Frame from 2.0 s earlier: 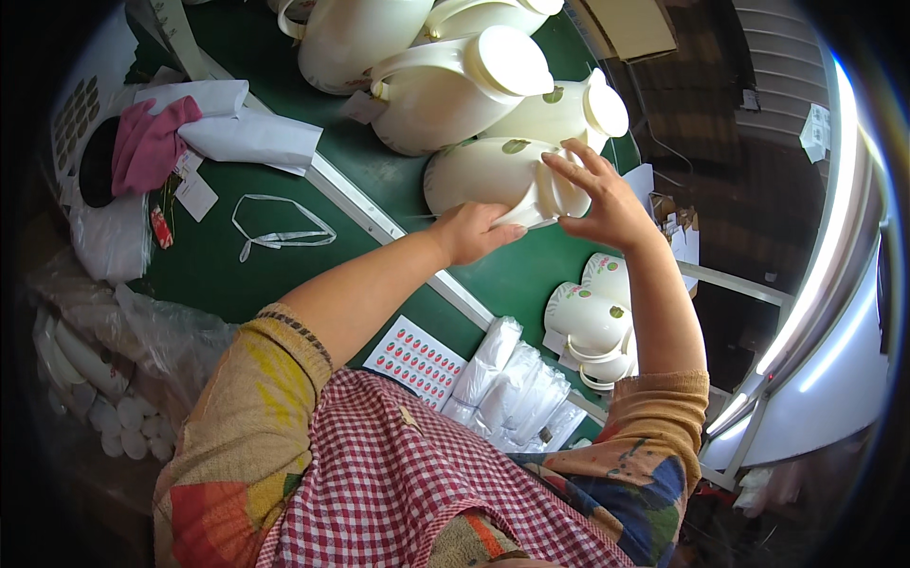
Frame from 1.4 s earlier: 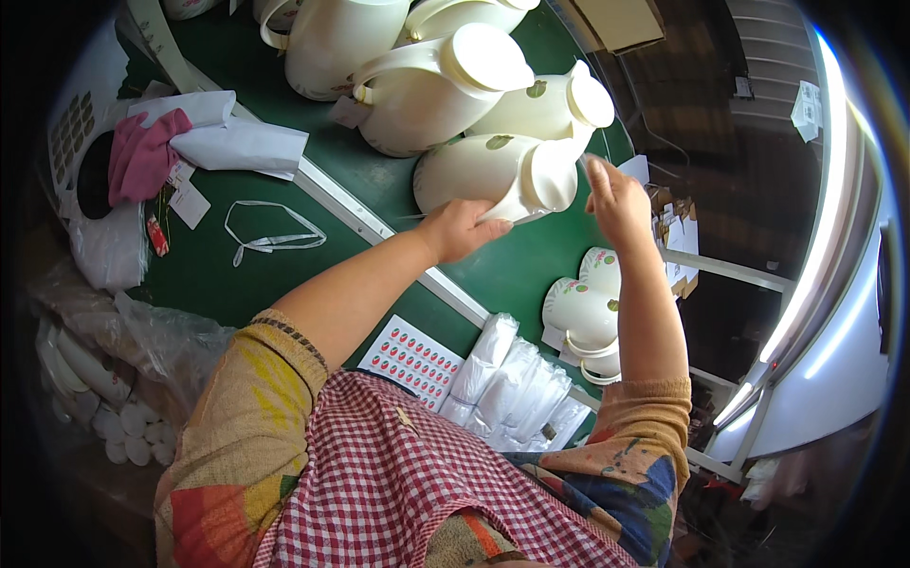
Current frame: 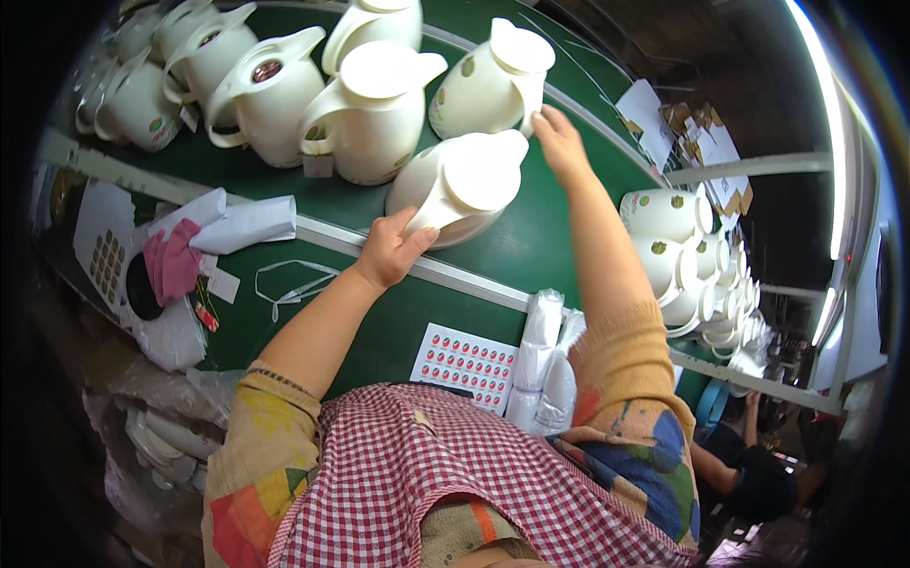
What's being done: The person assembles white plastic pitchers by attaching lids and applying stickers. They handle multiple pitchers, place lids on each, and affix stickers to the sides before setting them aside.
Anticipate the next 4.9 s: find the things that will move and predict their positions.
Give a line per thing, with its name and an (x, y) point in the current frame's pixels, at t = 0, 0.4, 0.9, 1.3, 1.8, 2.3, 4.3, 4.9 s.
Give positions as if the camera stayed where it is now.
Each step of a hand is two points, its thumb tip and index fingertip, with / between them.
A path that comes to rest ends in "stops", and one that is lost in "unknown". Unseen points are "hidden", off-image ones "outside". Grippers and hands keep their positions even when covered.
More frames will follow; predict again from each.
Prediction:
white lidded pitcher: (455, 187) (476, 201) stops
white lidded pitcher: (491, 82) (537, 142) (567, 188) (568, 187) (568, 187) (569, 186) (579, 193) (580, 194)
left hand: (432, 228)/(435, 220) (524, 287)/(530, 249) (556, 229)/(559, 223) (559, 225)/(561, 220) (564, 226)/(560, 224) (568, 226)/(560, 221) (571, 231)/(563, 225) (574, 232)/(567, 226)
right hand: (536, 115)/(536, 114) (555, 192)/(552, 195) (601, 195)/(622, 138) (601, 197)/(591, 141) (593, 194)/(599, 145) (593, 192)/(596, 148) (605, 193)/(612, 147) (608, 203)/(615, 148)

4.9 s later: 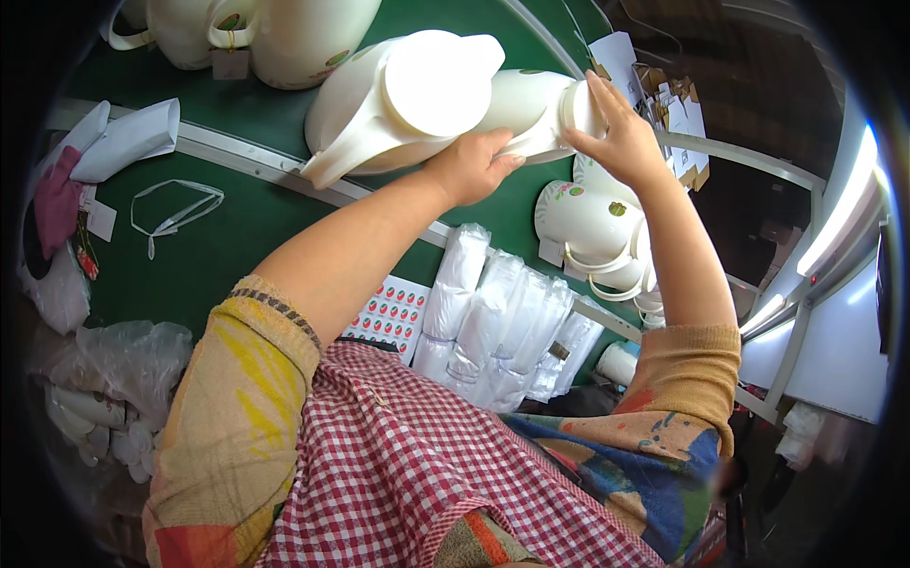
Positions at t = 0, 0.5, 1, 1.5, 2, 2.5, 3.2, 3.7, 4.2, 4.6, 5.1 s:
white lidded pitcher: (398, 102) (398, 102) (398, 102) (398, 102) (398, 102) (398, 102) (392, 123) (398, 132) stops
white lidded pitcher: (533, 115) (531, 114) (531, 117) (535, 116) (521, 127) (520, 138) (517, 155) stops
white lidded pitcher: (306, 38) (306, 38) (306, 38) (306, 38) (306, 38) (306, 38) (306, 38) (306, 38) (293, 8) outside (284, 2)
left hand: (518, 158)/(509, 150) (518, 158)/(512, 150) (519, 163)/(510, 157) (518, 162)/(512, 154) (519, 180)/(508, 180) (511, 186)/(499, 187) (359, 158)/(355, 140) (344, 144)/(329, 108) outside/(291, 13) (292, 1)/(294, 18) (297, 3)/(299, 19)
right hand: (568, 133)/(590, 74) (566, 135)/(581, 73) (559, 120)/(577, 77) (611, 115)/(615, 97) (555, 126)/(571, 80) (541, 141)/(553, 95) (415, 128)/(404, 57) (422, 40)/outside outside outside outside

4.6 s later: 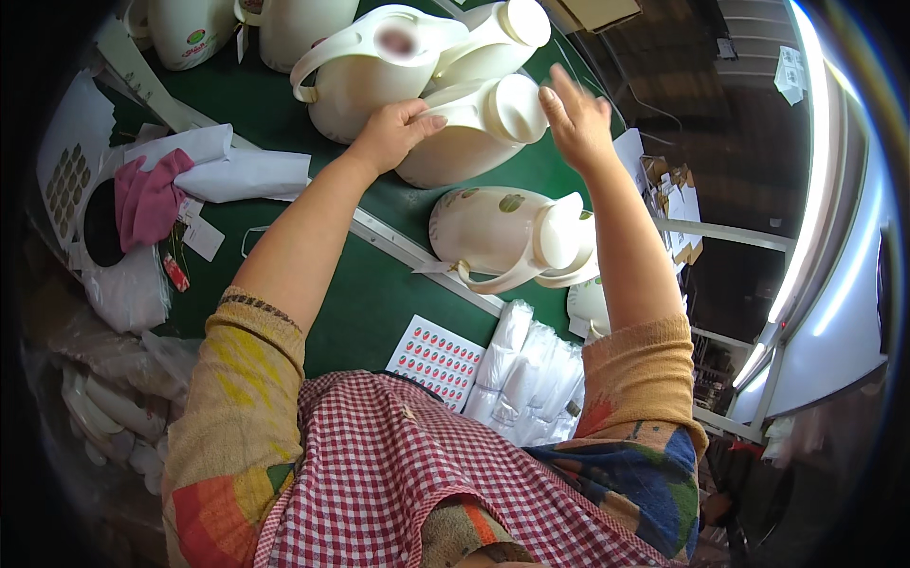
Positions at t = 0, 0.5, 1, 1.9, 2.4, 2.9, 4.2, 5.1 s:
white lidded pitcher: (469, 133) (466, 137) (470, 137) (460, 144) (459, 145) (465, 145) (470, 156) (494, 162)
left hand: (443, 119)/(433, 128) (447, 123)/(439, 131) (458, 139)/(447, 139) (477, 177)/(458, 174) (478, 180)/(457, 177) (475, 182)/(455, 179) (470, 178)/(466, 187) (386, 90)/(365, 30)
right hand: (544, 89)/(555, 79) (505, 138)/(506, 77) (505, 126)/(535, 82) (509, 154)/(531, 92) (496, 147)/(522, 96) (517, 120)/(542, 99) (498, 164)/(504, 112) (559, 84)/(571, 68)

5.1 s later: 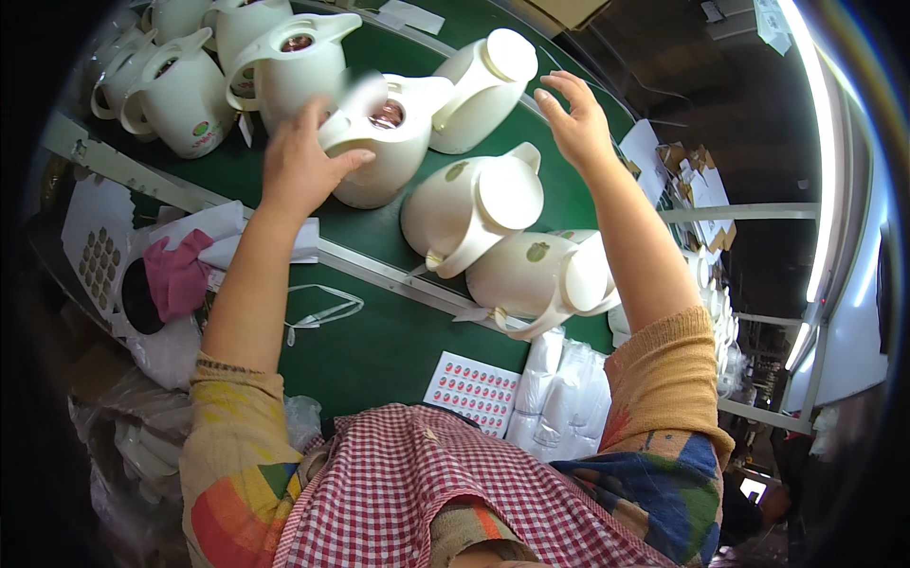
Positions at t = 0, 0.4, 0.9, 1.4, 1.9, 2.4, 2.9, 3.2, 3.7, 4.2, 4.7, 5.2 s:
white lidded pitcher: (479, 92) (462, 94) (472, 89) (473, 93) (477, 94) (480, 93) (480, 94) (477, 94) (471, 102) (468, 113) (469, 117) hidden
white lidless pitcher: (381, 145) (331, 161) (346, 163) stops
left hand: (362, 150)/(325, 98) (286, 164)/(288, 108) (469, 105)/(454, 89) (473, 103)/(468, 88) (475, 105)/(469, 88) (476, 105)/(470, 90) (477, 107)/(469, 92) (478, 108)/(471, 92) (486, 126)/(459, 97) (481, 148)/(453, 110) (482, 152)/(451, 114) (417, 374)/(408, 349)
right hand: (532, 100)/(542, 79) (489, 64)/(509, 29) (508, 77)/(495, 29) (489, 67)/(514, 34) (493, 62)/(509, 32) (531, 37)/(540, 30) (535, 38)/(545, 40) (503, 74)/(529, 42) (484, 86)/(484, 39) (479, 93)/(476, 63) (473, 90)/(482, 61) (493, 389)/(494, 369)

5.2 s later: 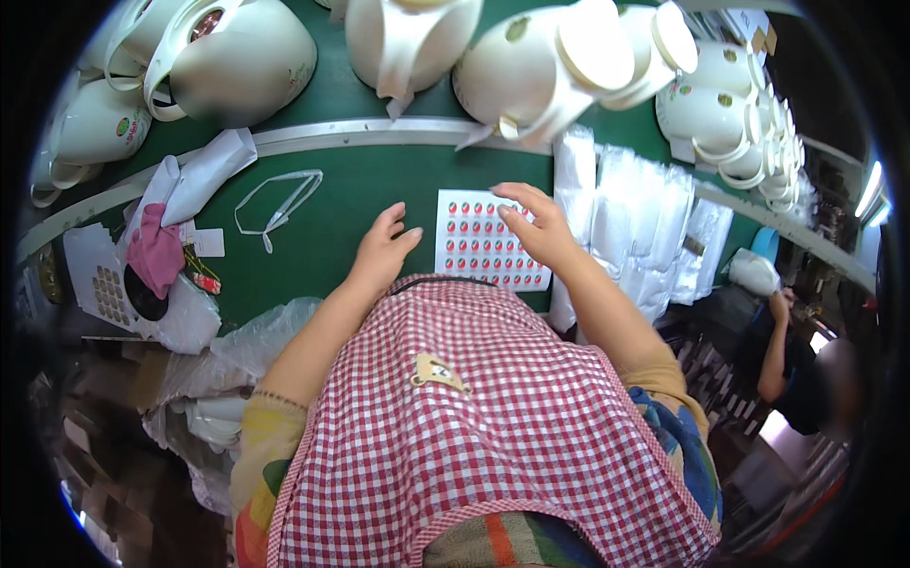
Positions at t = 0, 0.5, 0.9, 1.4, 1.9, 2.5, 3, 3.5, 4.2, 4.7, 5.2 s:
red and green oval sticker: hidden (446, 210) (450, 207) (455, 202) (457, 199) (474, 196) (401, 241) (409, 228) (412, 252) (412, 249) (414, 245)
red and green oval sticker: hidden (506, 213) (506, 213) (506, 213) (506, 213) (506, 213) (506, 213) (506, 213) (507, 220) (508, 219) (527, 223)
left hand: (409, 228)/(395, 203) (443, 229)/(441, 227) (461, 223)/(464, 221) (460, 219)/(462, 217) (461, 217)/(464, 214) (454, 211)/(457, 207) (446, 206)/(446, 203) (467, 202)/(466, 195) (472, 216)/(463, 192) stops
right hand: (500, 219)/(493, 192) (494, 232)/(492, 217) (478, 229)/(476, 214) (479, 220)/(476, 212) (475, 217)/(475, 209) (491, 212)/(492, 207) (476, 241)/(472, 228) (485, 218)/(487, 200) (486, 220)/(485, 209) (488, 217)/(490, 209) (497, 213)/(499, 206)

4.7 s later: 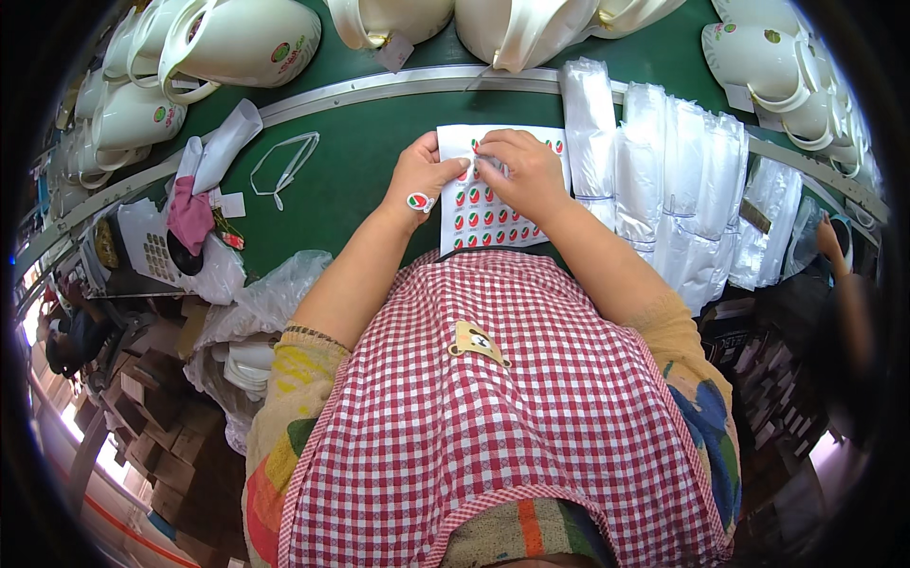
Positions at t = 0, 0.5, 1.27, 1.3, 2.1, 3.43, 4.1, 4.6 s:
white lidded pitcher: (633, 16) (633, 16) (633, 16) (633, 16) (633, 16) (633, 16) (633, 16) outside
red and green oval sticker: (418, 202) (420, 198) (415, 196) (415, 196) (416, 189) (400, 239) (368, 214) (633, 41)
red and green oval sticker: (473, 153) (478, 151) (426, 165) (427, 165) (428, 161) (417, 212) (377, 181) (647, 27)
red and green oval sticker: hidden hidden (492, 152) (492, 152) (506, 136) (377, 264) (349, 247) (594, 53)
red and green oval sticker: hidden hidden (455, 169) (455, 169) (455, 169) (446, 198) (548, 147) (660, 158)
left hand: (468, 163)/(465, 140) (467, 160)/(464, 141) (468, 150)/(469, 134) (469, 149)/(469, 134) (462, 149)/(458, 134) (446, 200)/(450, 194) (409, 162)/(400, 135) (670, 36)/(639, 13)
right hand: (482, 162)/(484, 153) (480, 153)/(481, 145) (489, 168)/(495, 148) (488, 169)/(494, 149) (516, 148)/(515, 143) (459, 201)/(456, 188) (562, 151)/(559, 149) (673, 169)/(668, 166)

